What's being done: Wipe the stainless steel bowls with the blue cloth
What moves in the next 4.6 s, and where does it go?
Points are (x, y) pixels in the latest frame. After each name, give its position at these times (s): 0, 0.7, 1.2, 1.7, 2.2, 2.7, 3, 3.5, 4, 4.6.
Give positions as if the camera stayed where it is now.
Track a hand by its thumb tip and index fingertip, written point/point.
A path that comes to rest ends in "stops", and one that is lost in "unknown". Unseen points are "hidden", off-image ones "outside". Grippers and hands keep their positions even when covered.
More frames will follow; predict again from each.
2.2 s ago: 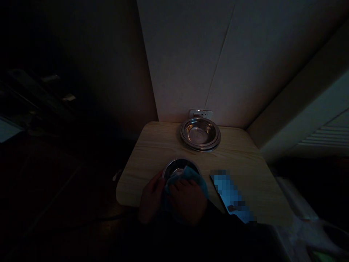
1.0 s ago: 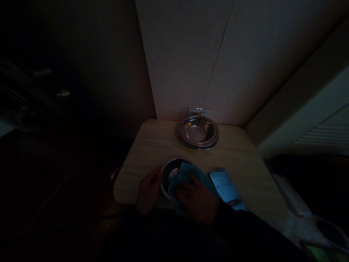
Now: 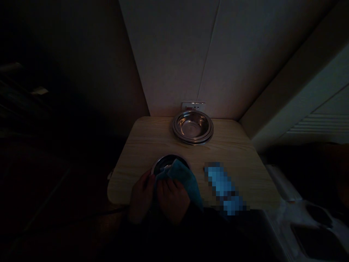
blue cloth: (180, 180) (183, 180) (180, 181) (183, 179) (186, 179) (181, 177) (188, 181) (189, 182) (183, 179) (180, 180)
left hand: (154, 173)/(156, 170) (157, 166)/(160, 162) (154, 175)/(157, 171) (157, 169)/(159, 164) (158, 168)/(160, 163) (158, 169)/(160, 163) (159, 168)/(161, 163) (159, 167)/(161, 163) (155, 173)/(159, 167) (156, 173)/(160, 166)
right hand: (159, 189)/(158, 187) (164, 196)/(162, 191) (161, 192)/(160, 186) (157, 195)/(159, 182) (163, 198)/(164, 191) (163, 181)/(163, 176) (171, 197)/(173, 195) (164, 202)/(167, 193) (156, 196)/(160, 187) (156, 185)/(157, 175)

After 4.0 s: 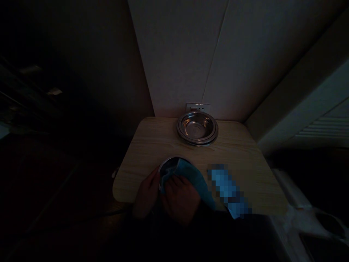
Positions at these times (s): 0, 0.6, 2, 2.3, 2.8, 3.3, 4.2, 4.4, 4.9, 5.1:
blue cloth: (187, 180) (184, 180) (193, 183) (191, 182) (194, 182) (194, 183) (188, 183) (188, 184) (190, 183) (188, 181)
right hand: (161, 195)/(165, 187) (160, 185)/(161, 175) (168, 203)/(168, 193) (166, 197)/(167, 191) (170, 205)/(170, 194) (171, 211)/(172, 198) (161, 194)/(160, 188) (162, 202)/(164, 192) (167, 185)/(171, 177) (164, 191)/(164, 183)

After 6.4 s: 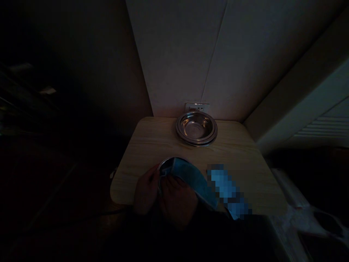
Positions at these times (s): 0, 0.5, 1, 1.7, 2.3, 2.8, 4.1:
blue cloth: (187, 180) (193, 183) (194, 181) (185, 187) (189, 188) stops
right hand: (160, 194)/(161, 180) (166, 202)/(168, 192) (172, 206)/(170, 194) (171, 208)/(168, 191) (173, 210)/(171, 197) (171, 207)/(170, 195) (167, 200)/(169, 190)

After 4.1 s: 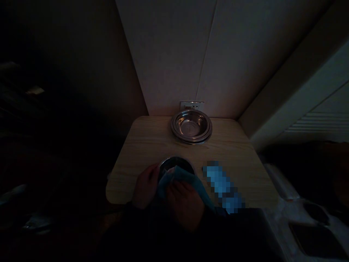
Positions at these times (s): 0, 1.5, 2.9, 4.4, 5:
blue cloth: (183, 185) (189, 186) (189, 185) (192, 186) (188, 188)
right hand: (163, 199)/(165, 188) (168, 205)/(169, 192) (165, 198)/(168, 190) (171, 200)/(172, 191) (166, 197)/(169, 190)

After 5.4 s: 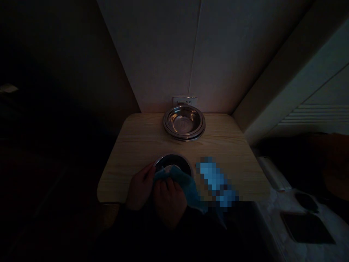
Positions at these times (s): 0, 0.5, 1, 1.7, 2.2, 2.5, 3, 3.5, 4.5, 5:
left hand: (156, 167)/(159, 163) (158, 164)/(160, 161) (150, 171)/(152, 167) (152, 165)/(154, 162) (152, 171)/(154, 166) (151, 165)/(154, 161) (151, 164)/(155, 161) (150, 170)/(153, 164) (150, 163)/(155, 159) (151, 161)/(154, 158)
right hand: (157, 189)/(158, 188) (164, 197)/(166, 190) (155, 189)/(157, 185) (157, 188)/(157, 184) (161, 190)/(161, 188) (161, 191)/(160, 187) (158, 189)/(157, 184) (158, 190)/(156, 183) (164, 191)/(161, 186) (165, 189)/(160, 184)

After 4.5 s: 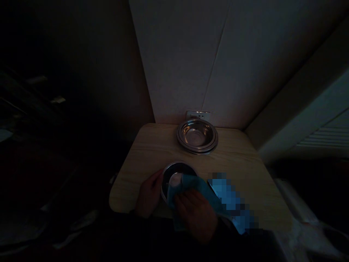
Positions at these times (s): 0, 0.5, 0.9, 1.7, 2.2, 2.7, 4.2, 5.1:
left hand: (163, 174)/(166, 170) (164, 171)/(166, 168) (158, 183)/(158, 179) (162, 175)/(164, 172) (162, 174)/(165, 171) (161, 183)/(162, 178) (162, 186)/(163, 179) (164, 179)/(168, 174)
right hand: (175, 205)/(171, 199) (175, 203)/(170, 197) (167, 200)/(165, 191) (174, 203)/(169, 196) (170, 201)/(167, 195) (171, 203)/(169, 197) (172, 205)/(171, 202) (174, 206)/(172, 202)

